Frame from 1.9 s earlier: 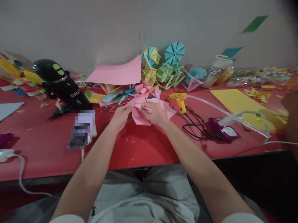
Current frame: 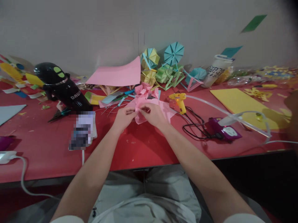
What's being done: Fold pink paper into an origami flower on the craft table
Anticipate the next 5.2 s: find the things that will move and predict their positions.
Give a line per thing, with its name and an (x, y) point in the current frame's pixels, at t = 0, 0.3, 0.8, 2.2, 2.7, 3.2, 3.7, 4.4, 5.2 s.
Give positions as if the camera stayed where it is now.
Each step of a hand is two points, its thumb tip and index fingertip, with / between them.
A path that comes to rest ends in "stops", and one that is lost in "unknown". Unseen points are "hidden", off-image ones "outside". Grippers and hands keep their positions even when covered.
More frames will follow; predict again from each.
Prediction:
partly folded pink paper flower: (139, 112) (138, 112) (138, 110) (135, 105) (134, 107) (134, 107) (136, 110) stops
left hand: (139, 113)/(139, 111) (138, 112)/(138, 113) (135, 107)/(134, 110) (129, 101)/(128, 106) (132, 104)/(129, 106) (132, 104)/(130, 103) (135, 106)/(132, 104) (134, 109)/(133, 105) (133, 110)/(135, 106)
right hand: (140, 110)/(139, 112) (139, 111)/(137, 112) (137, 112)/(131, 111) (136, 110)/(140, 111) (135, 112)/(139, 112) (137, 109)/(143, 112) (139, 109)/(146, 113) (140, 112)/(147, 114) (147, 99)/(144, 102)

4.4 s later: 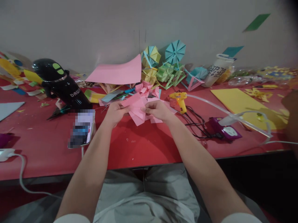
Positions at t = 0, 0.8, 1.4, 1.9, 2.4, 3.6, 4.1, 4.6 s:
partly folded pink paper flower: (136, 108) (138, 108) (137, 109) (135, 112) (134, 113) (138, 116) (138, 116) (135, 116)
left hand: (134, 107)/(133, 104) (133, 109)/(135, 105) (136, 106)/(133, 106) (133, 105)/(130, 107) (134, 107)/(134, 107) (141, 113)/(142, 111) (139, 112)/(142, 111) (135, 109)/(136, 107)
right hand: (140, 110)/(147, 113) (148, 98)/(144, 100) (140, 107)/(142, 104) (140, 107)/(137, 104) (144, 111)/(137, 109) (141, 111)/(144, 112) (140, 110)/(143, 110) (136, 114)/(136, 115)

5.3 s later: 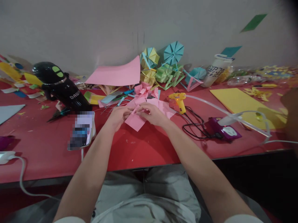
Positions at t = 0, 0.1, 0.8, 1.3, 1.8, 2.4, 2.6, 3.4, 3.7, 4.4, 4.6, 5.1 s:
left hand: (133, 112)/(137, 110) (133, 112)/(137, 110) (138, 114)/(137, 110) (136, 114)/(136, 112) (134, 112)/(133, 109) (134, 111)/(133, 108) (135, 111)/(135, 106) (140, 113)/(137, 107) (138, 111)/(135, 107) (138, 113)/(137, 111) (139, 114)/(138, 112) (140, 115)/(139, 109)
right hand: (138, 113)/(136, 114) (139, 112)/(137, 114) (137, 111)/(138, 112) (139, 108)/(142, 108) (139, 108)/(142, 107) (139, 107)/(143, 111) (138, 108)/(142, 112) (135, 112)/(146, 114) (137, 110)/(149, 112) (137, 109)/(144, 114) (137, 108)/(145, 114) (138, 108)/(140, 112)

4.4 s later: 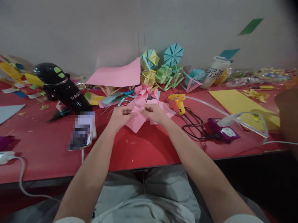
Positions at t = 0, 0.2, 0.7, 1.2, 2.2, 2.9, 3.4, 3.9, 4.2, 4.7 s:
partly folded pink paper flower: (137, 118) (137, 118) (139, 120) (139, 119) (139, 107) (139, 107) (139, 108) (138, 108) (138, 108) (135, 108)
left hand: (138, 114)/(137, 111) (139, 115)/(138, 113) (140, 116)/(139, 109) (141, 116)/(140, 109) (135, 109)/(132, 107) (133, 110)/(131, 107) (132, 110)/(131, 108) stops
right hand: (138, 110)/(144, 114) (138, 109)/(145, 114) (138, 109)/(140, 113) (138, 108)/(140, 111) (138, 109)/(137, 109) (144, 105)/(148, 103) (145, 106)/(149, 105) (145, 103)/(149, 106) (142, 104)/(148, 111) (139, 115)/(138, 115)

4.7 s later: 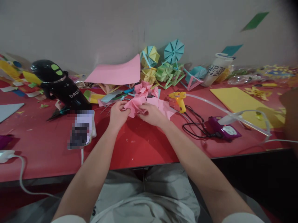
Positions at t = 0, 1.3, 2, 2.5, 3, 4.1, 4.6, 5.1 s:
left hand: (130, 110)/(129, 104) (133, 112)/(134, 105) (135, 114)/(141, 104) (135, 113)/(138, 103) (136, 113)/(139, 105) (134, 112)/(136, 109) (133, 112)/(136, 108) (131, 112)/(134, 106)
right hand: (139, 114)/(137, 113) (138, 112)/(137, 111) (147, 110)/(142, 110) (139, 110)/(139, 104) (139, 105)/(144, 109) (141, 105)/(150, 109) (136, 114)/(139, 107) (138, 109)/(141, 109)

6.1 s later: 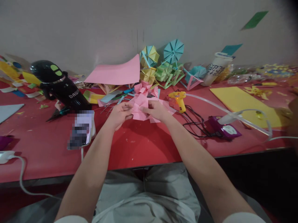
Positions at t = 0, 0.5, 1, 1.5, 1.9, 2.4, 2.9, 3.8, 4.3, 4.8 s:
left hand: (135, 111)/(132, 107) (132, 112)/(135, 107) (132, 112)/(135, 107) (139, 110)/(136, 108) (136, 110)/(132, 107) (133, 110)/(129, 106) (132, 108)/(128, 105) (131, 108)/(127, 105) (130, 107)/(126, 105) (135, 108)/(130, 105)

